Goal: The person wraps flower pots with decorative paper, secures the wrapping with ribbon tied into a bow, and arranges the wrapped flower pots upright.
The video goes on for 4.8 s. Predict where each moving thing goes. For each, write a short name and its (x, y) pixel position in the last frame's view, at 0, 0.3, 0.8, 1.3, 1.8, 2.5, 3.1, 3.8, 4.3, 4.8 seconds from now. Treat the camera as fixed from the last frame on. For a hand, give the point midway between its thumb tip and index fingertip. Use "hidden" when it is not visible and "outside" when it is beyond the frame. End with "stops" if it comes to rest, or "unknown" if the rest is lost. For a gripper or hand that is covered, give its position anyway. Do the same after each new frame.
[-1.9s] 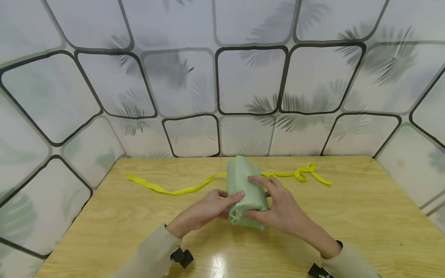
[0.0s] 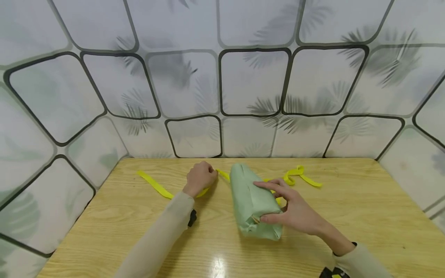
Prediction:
flower pot wrapped in green paper: (254, 201) (259, 205) (265, 203) (272, 199) (268, 179) (232, 183) (237, 182) (239, 182) (247, 183) (245, 182)
yellow ribbon: (224, 175) (226, 169) (229, 171) (233, 181) (236, 184) (272, 181) (272, 181) (270, 200) (272, 197) (273, 198)
left hand: (214, 175) (216, 164) (222, 159) (236, 182) (211, 177) (223, 183) (234, 193) (236, 193) (244, 194) (241, 193)
right hand: (258, 199) (265, 199) (274, 194) (283, 187) (273, 175) (228, 185) (259, 171) (344, 184) (355, 179) (258, 190)

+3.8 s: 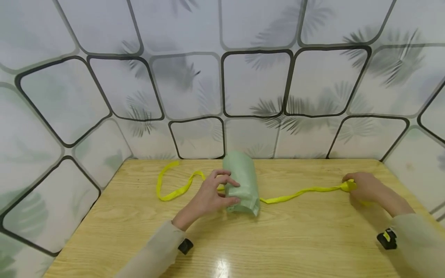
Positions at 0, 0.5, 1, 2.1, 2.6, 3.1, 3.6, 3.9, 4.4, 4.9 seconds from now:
yellow ribbon: (273, 201) (275, 198) (276, 198) (223, 187) stops
left hand: (239, 194) (246, 195) (244, 194) (181, 188) (159, 192) (148, 176) (156, 176) (179, 162) (225, 146) (239, 160)
right hand: (348, 185) (359, 180) (260, 190) (244, 194) stops

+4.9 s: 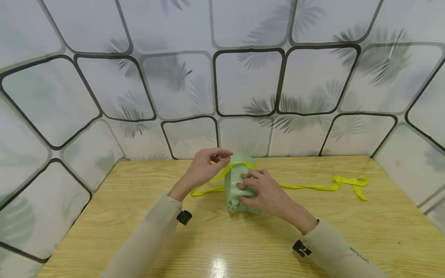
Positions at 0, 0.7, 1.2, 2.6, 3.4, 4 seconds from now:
yellow ribbon: (218, 188) (239, 164) (239, 164) (240, 169) (243, 172) (247, 175)
left hand: (233, 159) (235, 198) (237, 197) (242, 195) stops
right hand: (238, 194) (239, 193) (251, 180) (267, 171) (290, 180) (311, 186)

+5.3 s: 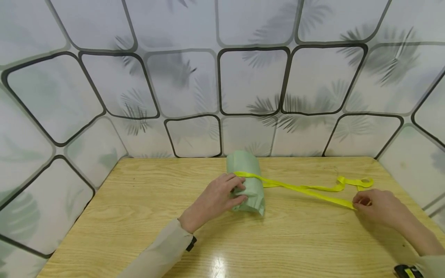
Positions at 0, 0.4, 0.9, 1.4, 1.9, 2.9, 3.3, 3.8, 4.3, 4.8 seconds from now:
yellow ribbon: (250, 175) (251, 176) (252, 177) (252, 177) (253, 177) (253, 177) (252, 177) (247, 164) (245, 164) (243, 167)
left hand: (245, 195) (245, 195) (245, 195) (245, 195) (246, 194) (246, 194) (246, 195) (241, 196) (233, 170) (227, 171)
right hand: (353, 205) (356, 204) (368, 183) unknown

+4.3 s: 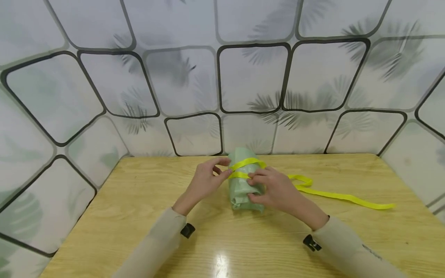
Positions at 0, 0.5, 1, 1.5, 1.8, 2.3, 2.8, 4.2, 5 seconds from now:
yellow ribbon: (245, 162) (244, 165) (243, 172) (243, 172) (242, 172) (242, 172) (241, 171) (241, 172) (242, 175)
left hand: (233, 169) (227, 170) (210, 181) (193, 189) (186, 188) (174, 189) (181, 185) (206, 187) (188, 185)

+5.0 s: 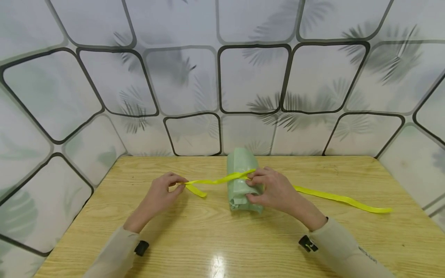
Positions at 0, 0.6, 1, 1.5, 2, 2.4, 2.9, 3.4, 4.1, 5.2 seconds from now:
yellow ribbon: (241, 175) (241, 174) (240, 173) (242, 174) (241, 176) (243, 176) (245, 177) (249, 174) (250, 171) (248, 175)
left hand: (187, 185) (176, 182) (192, 174) (236, 176) (230, 180) (238, 182) (238, 178) (243, 179) (247, 172) (244, 175)
right hand: (247, 190) (246, 191) (247, 190) (246, 190) (246, 191) (247, 184) (254, 179) (255, 172) stops

